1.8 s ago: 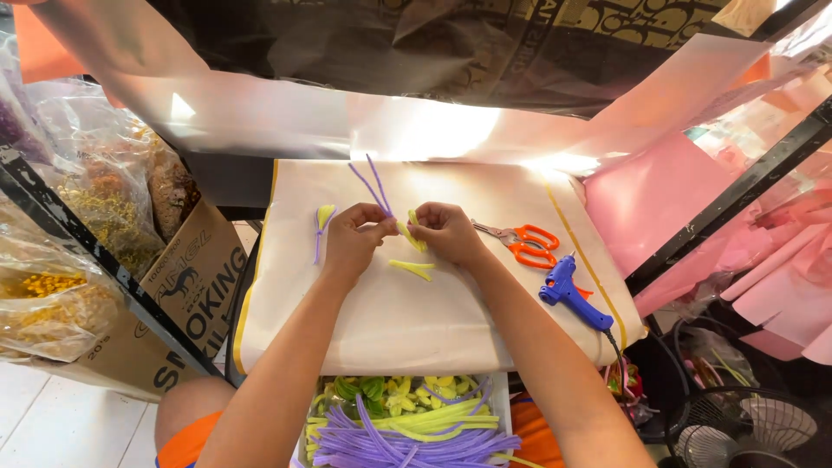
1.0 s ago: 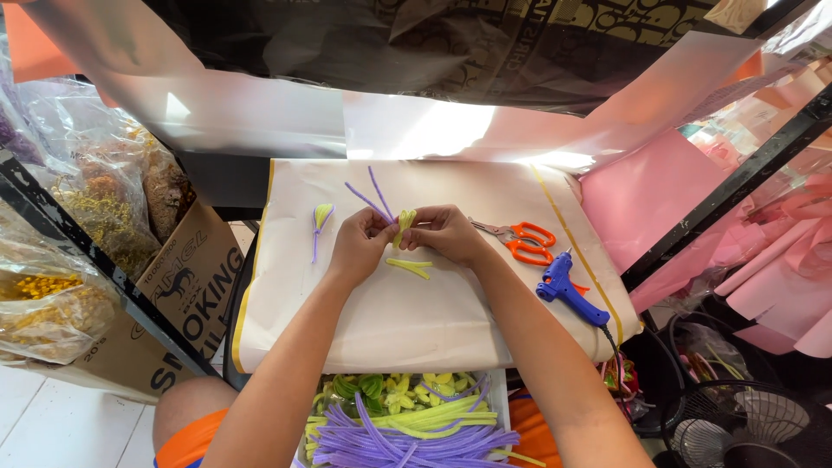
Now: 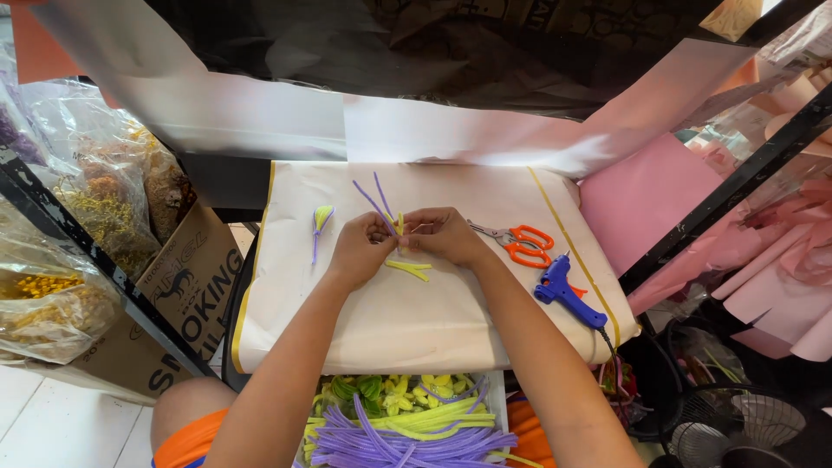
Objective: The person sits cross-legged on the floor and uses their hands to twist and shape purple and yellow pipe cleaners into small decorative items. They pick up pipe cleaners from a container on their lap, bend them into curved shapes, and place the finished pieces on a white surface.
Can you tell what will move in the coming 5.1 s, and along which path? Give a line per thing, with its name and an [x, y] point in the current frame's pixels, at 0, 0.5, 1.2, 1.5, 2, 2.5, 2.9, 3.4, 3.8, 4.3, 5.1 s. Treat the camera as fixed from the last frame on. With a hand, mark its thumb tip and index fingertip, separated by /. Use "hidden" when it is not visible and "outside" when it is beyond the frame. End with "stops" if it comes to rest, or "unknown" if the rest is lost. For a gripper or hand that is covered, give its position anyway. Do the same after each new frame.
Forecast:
folded purple pipe cleaner: [385, 214] [387, 215] [381, 203] [383, 202] [386, 202] [384, 198] [395, 203] [395, 202] [393, 203] [387, 206] [395, 207]
left hand: [401, 240]/[393, 234] [399, 234]/[390, 229] [396, 233]/[389, 230] [394, 235]/[389, 233] [393, 233]/[388, 230] [390, 230]/[385, 228] [396, 239]/[392, 236] [396, 236]/[393, 234] [396, 237]/[392, 235] [389, 224]/[384, 223] [397, 228]/[392, 223]
right hand: [401, 245]/[397, 223] [406, 241]/[401, 219] [401, 242]/[401, 224] [400, 244]/[402, 230] [399, 241]/[402, 226] [400, 247]/[403, 226] [406, 223]/[409, 216] [410, 230]/[406, 214] [415, 217]/[414, 205] [409, 222]/[405, 212] [399, 228]/[397, 224]

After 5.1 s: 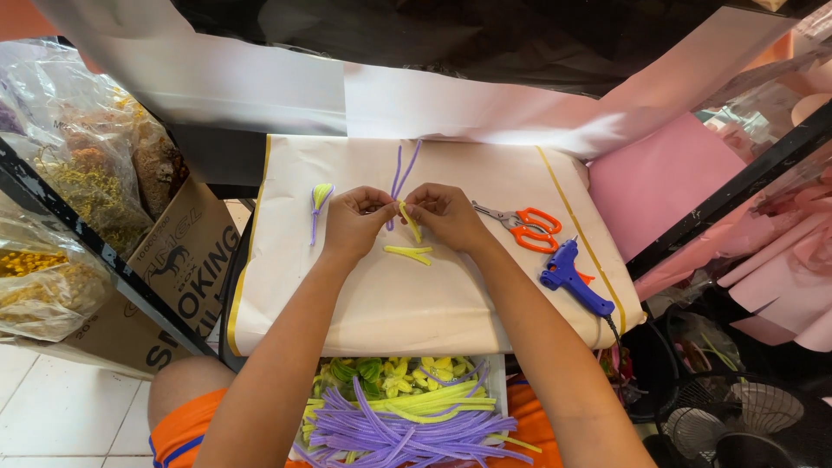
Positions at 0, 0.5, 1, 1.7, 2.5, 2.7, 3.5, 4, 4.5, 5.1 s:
folded purple pipe cleaner: [398, 186] [399, 189] [368, 181] [381, 184] [373, 183] [371, 185] [370, 188] [372, 187] [363, 187] [352, 180]
bunch of yellow pipe cleaners: [410, 220] [409, 224] [415, 206] [412, 213] [416, 207] [417, 205] [400, 209] [406, 202] stops
left hand: [399, 208]/[395, 202] [402, 213]/[396, 209] [386, 197]/[379, 193] [387, 203]/[388, 197] [393, 199]/[387, 196] [394, 198]/[384, 192] [396, 201]/[384, 197] [401, 203]/[389, 199] [395, 198]/[382, 198] [380, 189]/[375, 186]
right hand: [403, 208]/[400, 204] [408, 215]/[400, 207] [418, 199]/[411, 193] [415, 205]/[403, 200] [427, 199]/[415, 195] [428, 196]/[418, 191] [411, 218]/[403, 193] [412, 204]/[406, 197] [413, 201]/[398, 177] [408, 206]/[402, 180]

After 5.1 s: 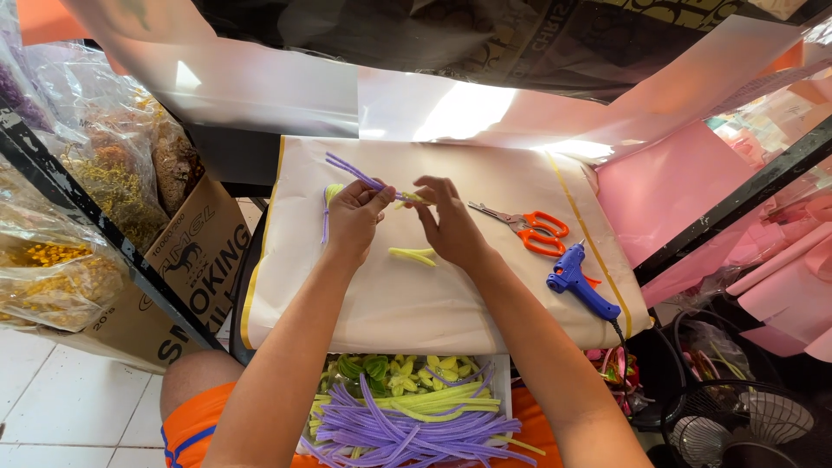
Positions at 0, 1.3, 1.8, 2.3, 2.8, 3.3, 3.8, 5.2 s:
bunch of yellow pipe cleaners: [415, 198] hidden [420, 234] [412, 236] [416, 240] [413, 239] [410, 226] hidden
folded yellow pipe cleaner: [412, 255] [412, 255] [407, 257] [406, 213] [409, 204] [405, 209] hidden hidden
right hand: [419, 206]/[414, 181] [406, 224]/[416, 224] [416, 275]/[413, 268] [409, 215]/[406, 209] [407, 210]/[407, 208] [408, 211]/[406, 211] [408, 206]/[410, 212] [405, 222]/[413, 220]

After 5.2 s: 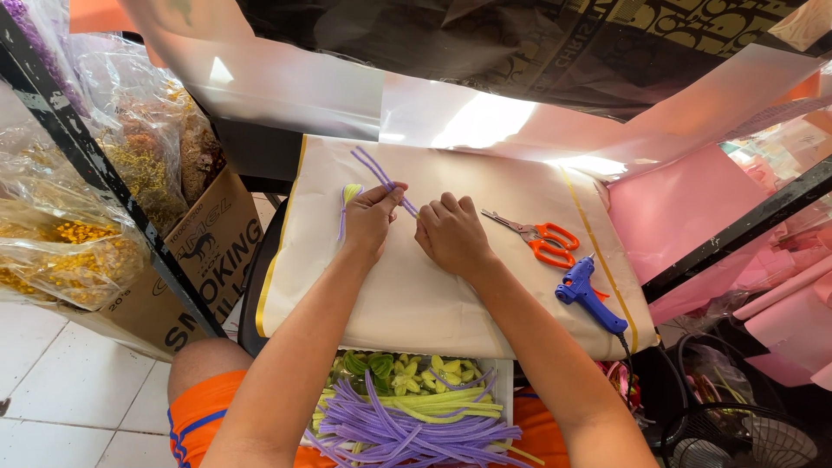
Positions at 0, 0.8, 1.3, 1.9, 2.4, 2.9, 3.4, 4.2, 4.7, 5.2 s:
folded purple pipe cleaner: [387, 183] [403, 185] [394, 182] [390, 184] [394, 186] [414, 207] [415, 213] [408, 235] stops
bunch of yellow pipe cleaners: hidden [450, 235] hidden hidden [441, 236] [468, 264] [469, 254] [446, 278] stops
left hand: [400, 191]/[404, 185] [430, 204]/[421, 219] [423, 202]/[414, 217] [420, 202]/[412, 217] [409, 187]/[409, 199] [401, 183]/[403, 194] [396, 191]/[394, 195] [433, 280]/[440, 263] [430, 286]/[439, 279] [427, 281]/[435, 280]
right hand: [419, 223]/[427, 223] [438, 215]/[453, 227] [428, 213]/[426, 214] [421, 218]/[422, 213] [424, 208]/[425, 227] [447, 240]/[450, 262] [470, 246]/[468, 267] [462, 267]/[455, 267] [459, 268]/[458, 265] [451, 275]/[453, 273]

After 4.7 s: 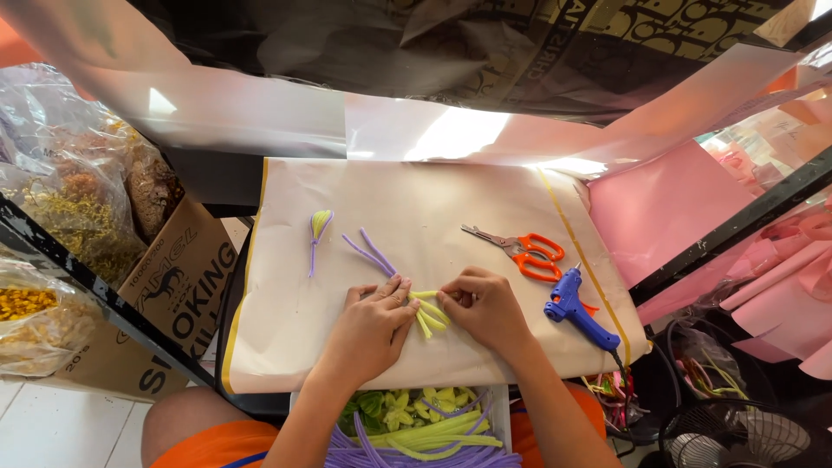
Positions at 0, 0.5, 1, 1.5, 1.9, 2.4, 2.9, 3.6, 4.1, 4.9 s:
left hand: [413, 319]/[422, 308] [409, 315]/[418, 311] [406, 314]/[413, 317] [412, 309]/[417, 308] [409, 318]/[406, 320] [413, 326]/[412, 321] [412, 325]/[419, 312] stops
right hand: [442, 297]/[440, 294] [434, 307]/[436, 306] [441, 301]/[442, 301] [438, 306]/[431, 306] [436, 307]/[435, 312] [444, 304]/[442, 300] [443, 316]/[439, 314] [443, 329]/[439, 323] [449, 339]/[445, 341] [422, 330]/[437, 320]

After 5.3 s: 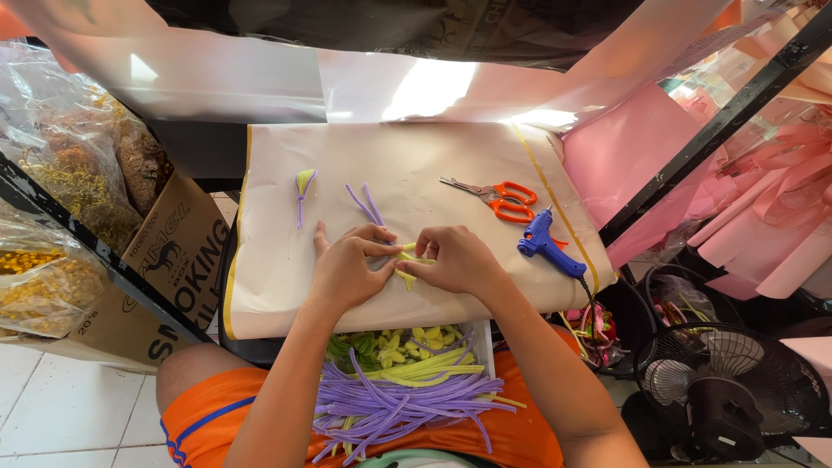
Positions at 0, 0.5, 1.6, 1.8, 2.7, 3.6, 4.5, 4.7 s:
folded purple pipe cleaner: [373, 213] [372, 215] [370, 215] [362, 219] [360, 221] [360, 223] [363, 234] [379, 232]
left hand: [396, 261]/[401, 250] [396, 261]/[400, 248] [402, 263]/[403, 252] [407, 259]/[399, 242] [397, 252]/[399, 248] [403, 254]/[395, 245] [396, 243]/[387, 247] [407, 253]/[397, 248]
right hand: [406, 265]/[421, 257] [418, 266]/[420, 256] [393, 275]/[405, 244] [412, 281]/[413, 250] [416, 266]/[415, 253] [421, 271]/[419, 266] [414, 270]/[414, 253] [413, 273]/[414, 252]

